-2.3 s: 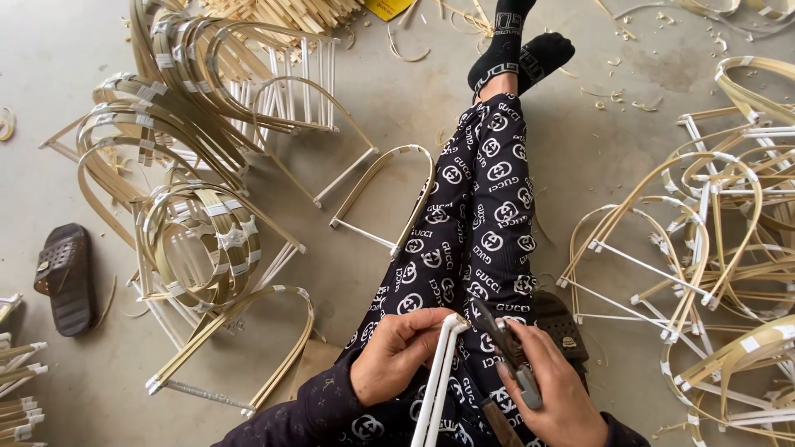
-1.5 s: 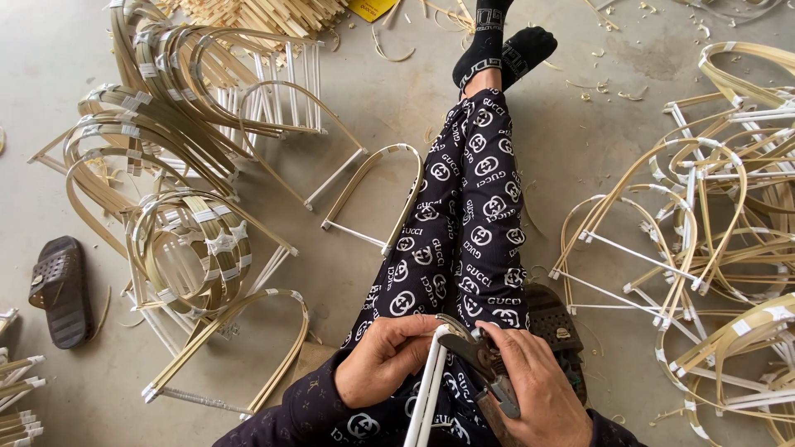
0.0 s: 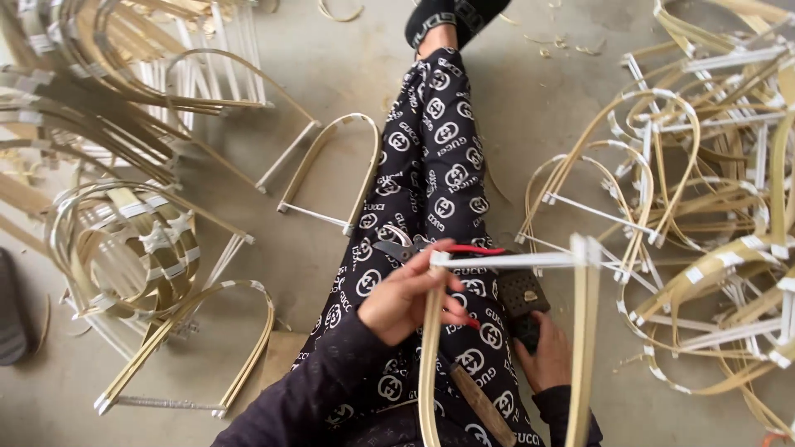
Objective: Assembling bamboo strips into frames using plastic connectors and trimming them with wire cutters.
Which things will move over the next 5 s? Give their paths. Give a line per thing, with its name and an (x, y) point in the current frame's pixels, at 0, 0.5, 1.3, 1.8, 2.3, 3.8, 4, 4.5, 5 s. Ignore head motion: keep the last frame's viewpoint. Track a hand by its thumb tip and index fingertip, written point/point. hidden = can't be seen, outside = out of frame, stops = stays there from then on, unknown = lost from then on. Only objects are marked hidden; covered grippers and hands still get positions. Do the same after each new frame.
arched bamboo frame with white crossbar: (503, 341) (505, 362) (471, 375) (459, 370) (455, 376) (449, 370) (455, 367) (456, 399) (273, 234)
gray and green sanding pad: (527, 333) (516, 342) (462, 437) (429, 435) (428, 383) (447, 300) (435, 348) outside (459, 311)
left hand: (432, 266)/(444, 236) (441, 278)/(470, 258) (378, 272)/(441, 262) (359, 269)/(421, 253) (363, 276)/(421, 260) (356, 277)/(417, 259) (351, 278)/(418, 257) (361, 298)/(414, 266) (169, 386)/(223, 312)
right hand: (517, 341)/(535, 314) (495, 351)/(519, 316) (471, 437)/(457, 423) (448, 433)/(430, 416) (425, 394)/(426, 367) (422, 305)/(446, 296) (422, 342)/(440, 327) outside/(452, 436) (450, 309)/(445, 286)

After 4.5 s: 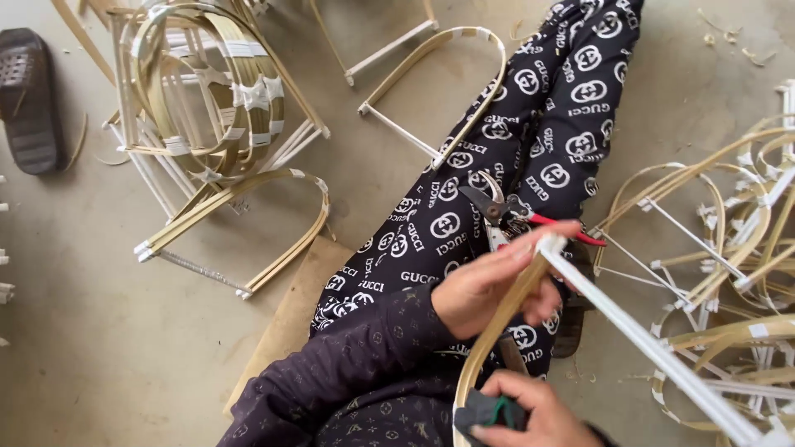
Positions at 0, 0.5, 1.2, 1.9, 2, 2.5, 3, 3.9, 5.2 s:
arched bamboo frame with white crossbar: (584, 366) (549, 128) (612, 298) (612, 305) (612, 304) (602, 306) (615, 307) (622, 320) (682, 320)
gray and green sanding pad: (489, 416) (558, 282) (548, 242) (562, 259) (571, 262) (601, 275) (558, 277) (601, 284) (575, 279)
left hand: (514, 234)/(565, 223) (374, 249)/(423, 193) (512, 279)/(518, 215) (504, 282)/(513, 219) (502, 287)/(515, 222) (493, 291)/(508, 232) (508, 296)/(532, 248) (503, 289)/(526, 249) (531, 292)/(548, 265)
right hand: (483, 411)/(493, 388) (554, 277)/(549, 253) (522, 238)/(521, 226) (536, 247)/(538, 231) (541, 255)/(542, 224) (574, 267)/(598, 241) (536, 266)/(566, 247) (567, 283)/(590, 255) (556, 259)/(571, 246)

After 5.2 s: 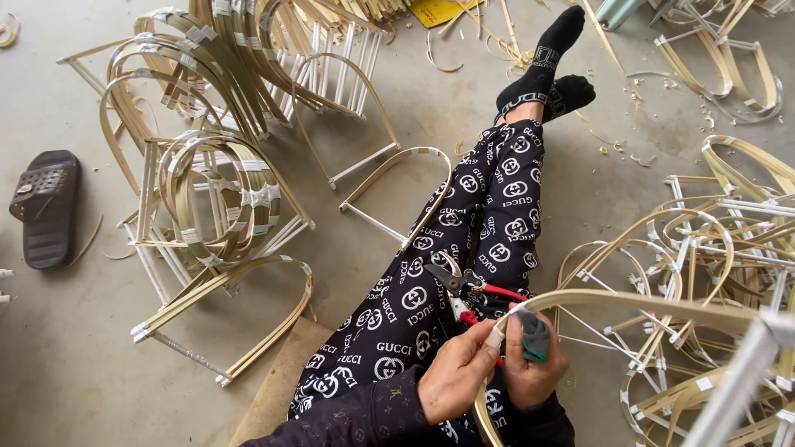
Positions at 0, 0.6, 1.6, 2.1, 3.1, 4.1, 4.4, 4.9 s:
arched bamboo frame with white crossbar: (615, 360) (614, 366) (611, 365) (612, 346) (636, 353) (610, 359) (603, 355) (598, 353)
gray and green sanding pad: (533, 338) (573, 341) (531, 334) (594, 317) (609, 328) (551, 335) (541, 327) (542, 325)
left hand: (495, 349)/(507, 325) (486, 347)/(498, 329) (486, 342)/(503, 342) (489, 348)/(506, 349) (489, 349)/(509, 356) (495, 390)/(503, 374) (491, 396)/(500, 371) (493, 376)/(501, 323)
right hand: (514, 321)/(525, 310) (544, 325)/(540, 315) (508, 323)/(517, 316) (568, 300)/(571, 302) (580, 307)/(581, 310) (519, 324)/(524, 308) (507, 322)/(522, 308) (518, 312)/(528, 308)

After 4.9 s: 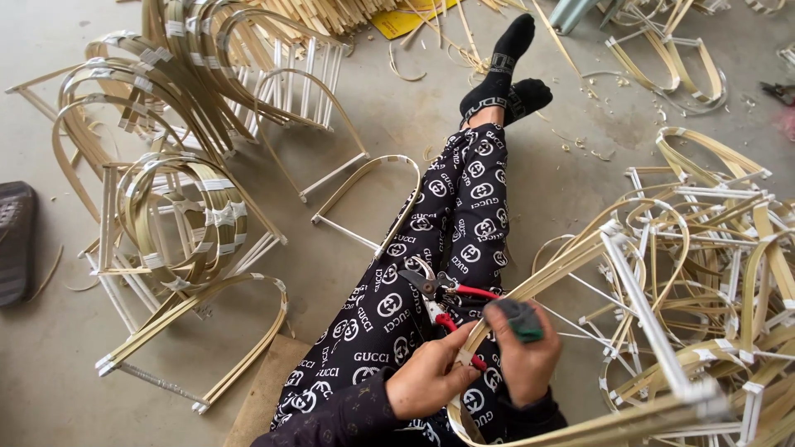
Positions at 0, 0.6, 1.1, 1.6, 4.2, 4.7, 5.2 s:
arched bamboo frame with white crossbar: (571, 341) (538, 368) (523, 365) (510, 368) hidden hidden hidden
gray and green sanding pad: (518, 319) (498, 340) (493, 352) (495, 352) hidden hidden hidden
left hand: (475, 374)/(480, 321) (461, 347)/(473, 368) (447, 339)/(458, 372) (446, 344)/(458, 383) unknown
right hand: (495, 309)/(504, 304) (487, 323)/(488, 319) (484, 331)/(477, 321) (482, 335)/(481, 321) unknown

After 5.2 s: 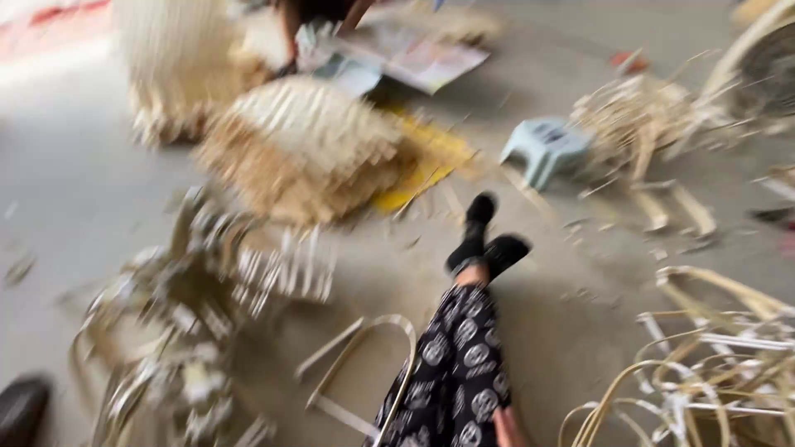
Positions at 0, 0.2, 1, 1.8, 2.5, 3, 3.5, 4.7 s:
arched bamboo frame with white crossbar: (366, 379) (374, 377) (384, 396) outside outside outside outside outside
left hand: (344, 418)/(359, 386) (332, 345)/(339, 348) (335, 341)/(348, 319) outside outside outside outside/(347, 424) outside
right hand: (483, 443)/(501, 411) outside/(507, 432) outside outside outside outside outside outside

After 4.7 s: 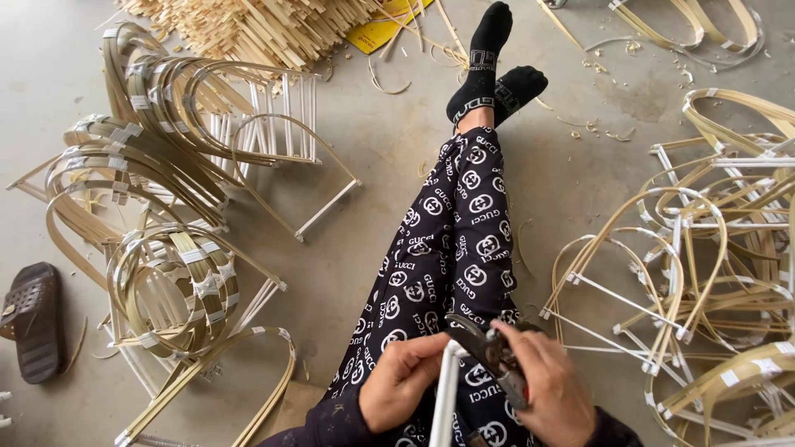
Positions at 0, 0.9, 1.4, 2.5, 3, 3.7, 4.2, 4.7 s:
arched bamboo frame with white crossbar: (445, 397) (434, 406) (328, 364) (483, 407) (499, 410) (471, 366) (498, 375) (532, 400)
red-handled pruning shears: (497, 358) (481, 378) (478, 299) (461, 286) stops
gray and green sanding pad: hidden hidden hidden (585, 421) (464, 350) (489, 407) (465, 345) (477, 354)
left hand: (446, 354)/(467, 335) (440, 367)/(461, 358) (379, 274)/(392, 274) (434, 311)/(464, 302) (429, 300)/(471, 297) (355, 279)/(396, 256) outside/(380, 421) (444, 387)/(441, 325)
right hand: (504, 374)/(504, 320) (481, 383)/(479, 345) (457, 332)/(487, 268) (579, 423)/(597, 407) (458, 363)/(470, 334) (495, 421)/(480, 388) (470, 355)/(468, 320) (460, 357)/(472, 329)

